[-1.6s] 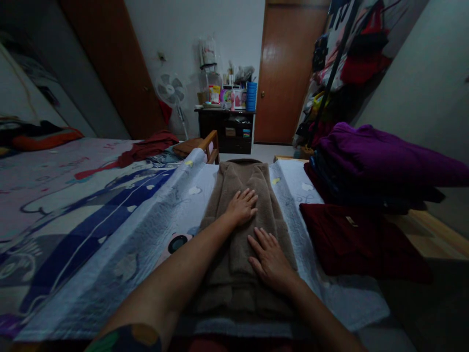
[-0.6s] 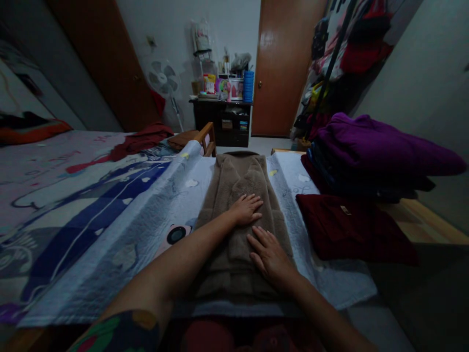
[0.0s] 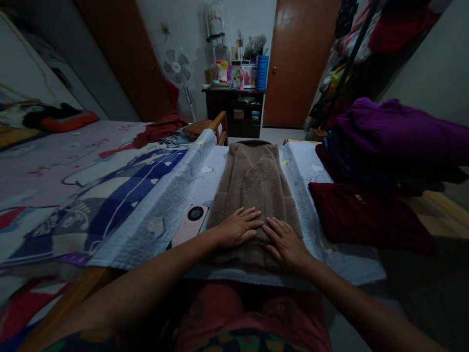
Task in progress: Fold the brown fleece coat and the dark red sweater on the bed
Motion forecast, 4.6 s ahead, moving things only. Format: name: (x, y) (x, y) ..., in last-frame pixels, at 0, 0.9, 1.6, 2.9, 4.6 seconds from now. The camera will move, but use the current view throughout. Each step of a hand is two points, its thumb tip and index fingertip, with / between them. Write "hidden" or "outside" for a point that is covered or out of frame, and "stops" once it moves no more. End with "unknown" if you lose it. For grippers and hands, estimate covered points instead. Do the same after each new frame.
brown fleece coat: (253, 200) (252, 206) (252, 203) (249, 194) (252, 166)
left hand: (256, 235)/(264, 224) (246, 269)/(262, 233) (249, 253)/(260, 236) (240, 209)/(248, 197) (224, 162)/(233, 167)
right hand: (270, 245)/(262, 227) (260, 270)/(259, 230) (265, 246)/(258, 235) (261, 232)/(250, 223) (256, 151)/(254, 151)

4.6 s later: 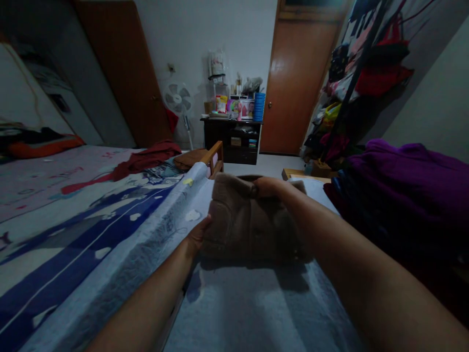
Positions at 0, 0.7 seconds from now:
right hand: (257, 198)/(254, 196) (285, 211)/(296, 206)

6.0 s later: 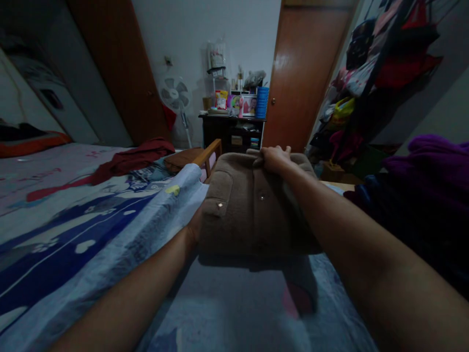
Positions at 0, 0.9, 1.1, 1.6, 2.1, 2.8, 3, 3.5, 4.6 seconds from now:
brown fleece coat: (253, 207) (257, 218) stops

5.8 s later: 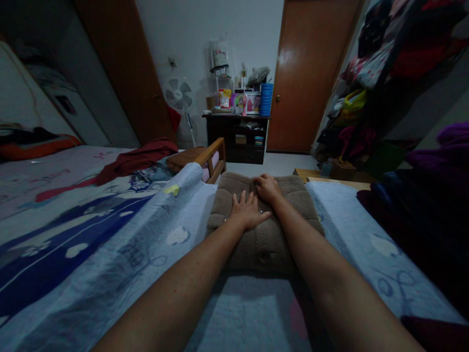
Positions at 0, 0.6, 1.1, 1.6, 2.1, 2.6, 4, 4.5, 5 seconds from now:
brown fleece coat: (262, 223) (260, 222) (260, 222) (259, 221) (264, 221) (260, 224) (262, 217) (263, 256) outside
right hand: (257, 185)/(253, 181) (254, 191)/(251, 183) (274, 193)/(275, 186) (275, 196)/(277, 193) (260, 210)/(261, 206) (282, 201)/(282, 193) (309, 204)/(297, 204) (339, 242)/(314, 239) outside/(345, 343)

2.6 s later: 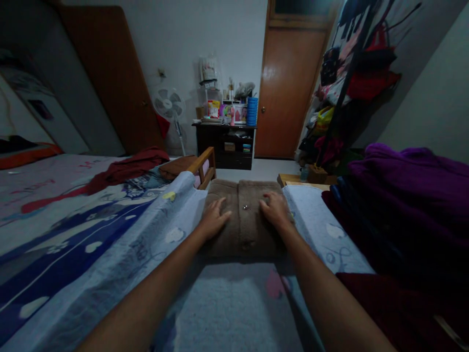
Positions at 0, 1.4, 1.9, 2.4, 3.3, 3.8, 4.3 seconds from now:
brown fleece coat: (245, 220) (247, 215) (245, 239) (241, 334) (245, 335) (245, 333) (244, 329)
right hand: (262, 201)/(263, 195) (282, 202)/(274, 203) (296, 226)/(282, 226) (308, 293)/(297, 290) (251, 309)/(250, 276) (250, 308)/(249, 279) (257, 305)/(253, 279)

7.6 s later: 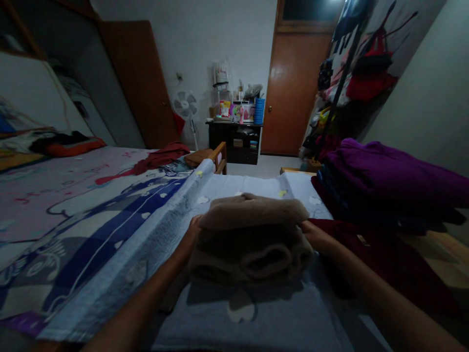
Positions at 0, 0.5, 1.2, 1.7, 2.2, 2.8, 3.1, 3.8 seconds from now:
brown fleece coat: (251, 240) (251, 242) (253, 238) (251, 248) (251, 250) (247, 250) (248, 250) (248, 255)
left hand: (209, 222)/(212, 219) (208, 255)/(212, 245) (224, 262)/(229, 248) (232, 280)/(236, 276) (225, 258)/(222, 265) (259, 300)/(264, 274) (248, 236)/(250, 218) (247, 244)/(246, 222)
right hand: (289, 238)/(281, 219) (291, 246)/(286, 251) (280, 285)/(274, 262) (264, 303)/(255, 298) (316, 255)/(311, 255) (265, 277)/(257, 256) (255, 227)/(249, 220) (249, 239)/(246, 220)

